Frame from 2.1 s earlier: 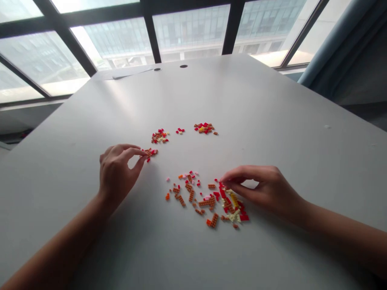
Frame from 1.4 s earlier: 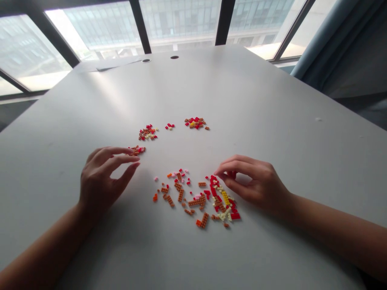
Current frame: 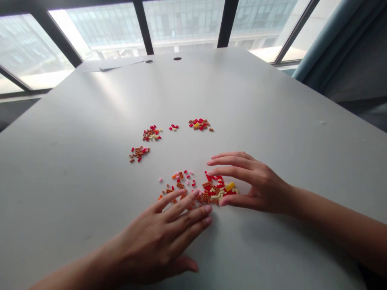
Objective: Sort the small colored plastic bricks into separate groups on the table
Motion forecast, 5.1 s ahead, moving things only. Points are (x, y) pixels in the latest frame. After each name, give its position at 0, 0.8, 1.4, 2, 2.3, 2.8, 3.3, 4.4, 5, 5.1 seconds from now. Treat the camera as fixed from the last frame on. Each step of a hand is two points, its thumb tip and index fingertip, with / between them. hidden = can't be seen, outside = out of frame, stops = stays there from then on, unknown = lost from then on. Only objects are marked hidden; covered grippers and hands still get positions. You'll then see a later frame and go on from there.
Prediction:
left hand: (200, 268)/(209, 220) (185, 227)/(194, 200) (179, 220)/(189, 210) (182, 208)/(190, 202) (193, 217)/(194, 210) (194, 219)/(194, 219) (136, 156)/(135, 158) (185, 193)/(188, 197) (131, 153)/(130, 156) (132, 153)/(130, 155)
right hand: (218, 201)/(209, 176) (225, 186)/(212, 187) (228, 196)/(218, 198) (217, 195)/(212, 199) (211, 215)/(202, 219) (209, 224)/(199, 228) (201, 188)/(202, 184) (200, 196)/(197, 196) (223, 169)/(216, 172) (224, 171)/(219, 173)

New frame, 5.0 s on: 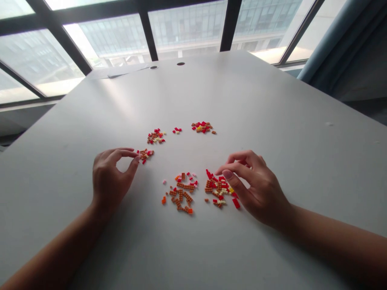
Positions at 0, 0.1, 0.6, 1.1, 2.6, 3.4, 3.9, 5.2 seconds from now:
small cream brick: hidden hidden hidden hidden (219, 203) (218, 199) (217, 197) (204, 235)
left hand: (137, 155)/(136, 158) (138, 155)/(136, 157) (134, 154)/(133, 154) (135, 155)/(134, 155) (145, 161)/(144, 163) (138, 156)/(136, 159) (154, 171)/(154, 173) (200, 228)/(203, 230)
right hand: (225, 171)/(219, 174) (227, 173)/(222, 175) (231, 191)/(226, 190) (229, 185)/(226, 185) (236, 176)/(232, 181) (223, 199)/(222, 201) (223, 195)/(221, 195) (227, 234)/(211, 243)

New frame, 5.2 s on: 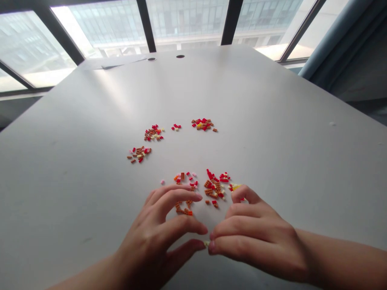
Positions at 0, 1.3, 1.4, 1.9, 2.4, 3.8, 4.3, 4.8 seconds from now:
small cream brick: (207, 243) (134, 155) hidden hidden hidden hidden hidden hidden
left hand: (201, 235)/(204, 236) (131, 153)/(128, 152) (131, 153)/(129, 151) (127, 155)/(130, 149) (129, 154)/(131, 151) (179, 195)/(182, 196) (177, 191)/(182, 195) (131, 155)/(129, 156)
right hand: (233, 245)/(213, 252) (228, 182)/(215, 181) (226, 181)/(216, 182) (226, 183)/(220, 184) (225, 186)/(223, 185) (216, 200)/(211, 203) (216, 206)/(218, 208) (235, 172)/(232, 170)

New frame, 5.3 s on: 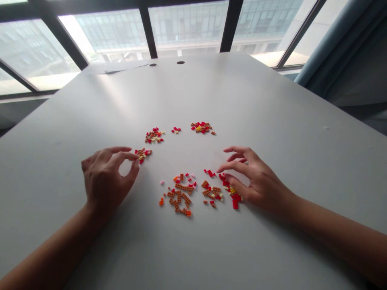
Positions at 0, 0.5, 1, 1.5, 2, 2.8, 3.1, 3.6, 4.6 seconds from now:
small red brick: hidden hidden hidden hidden (216, 181) (193, 216) (133, 155) hidden hidden
left hand: (135, 159)/(135, 161) (134, 158)/(134, 160) (131, 155)/(131, 158) (133, 156)/(133, 159) (132, 156)/(133, 158) (187, 207)/(189, 214) (131, 153)/(128, 156) (134, 153)/(132, 155) (132, 153)/(131, 154)
right hand: (230, 173)/(220, 174) (225, 177)/(220, 179) (222, 181)/(220, 181) (225, 177)/(221, 179) (222, 179)/(219, 181) (222, 207)/(215, 211) (226, 182)/(225, 184) (225, 185)/(222, 189) (215, 183)/(211, 185)

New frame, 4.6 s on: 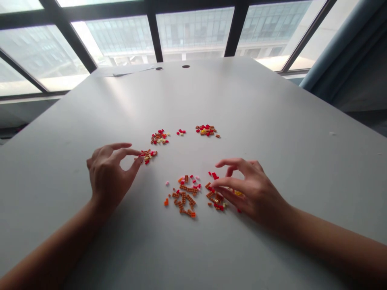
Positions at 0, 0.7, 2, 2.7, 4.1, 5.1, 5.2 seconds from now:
left hand: (138, 154)/(137, 154) (179, 188)/(180, 191) (141, 157)/(141, 156) (167, 176)/(170, 178) (161, 168)/(165, 167) (147, 159)/(148, 162) (141, 156)/(141, 159)
right hand: (219, 185)/(215, 187) (219, 185)/(215, 186) (236, 183)/(239, 186) (241, 183)/(239, 186) (237, 183)/(238, 189) (251, 200)/(254, 200) (252, 200)/(252, 202)

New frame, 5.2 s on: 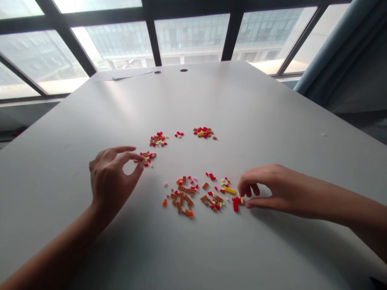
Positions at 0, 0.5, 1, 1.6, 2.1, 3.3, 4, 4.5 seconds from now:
tiny cream brick: (242, 201) (241, 201) (211, 212) (145, 160) hidden hidden hidden hidden
flat red brick: (237, 200) (237, 200) (237, 200) (237, 200) (235, 202) (238, 203) (194, 195) (169, 173)
left hand: (140, 158)/(140, 162) (144, 161)/(145, 163) (196, 211)/(196, 209) (141, 158)/(140, 162) (144, 161)/(144, 162) (161, 176)/(164, 177) (189, 199)/(189, 200) (164, 172)/(164, 176)
right hand: (248, 200)/(248, 201) (244, 199)/(244, 203) (219, 211)/(217, 217) (241, 193)/(240, 200) (236, 198)/(237, 205) (241, 200)/(244, 205) (196, 198)/(200, 199) (198, 194)/(193, 194)

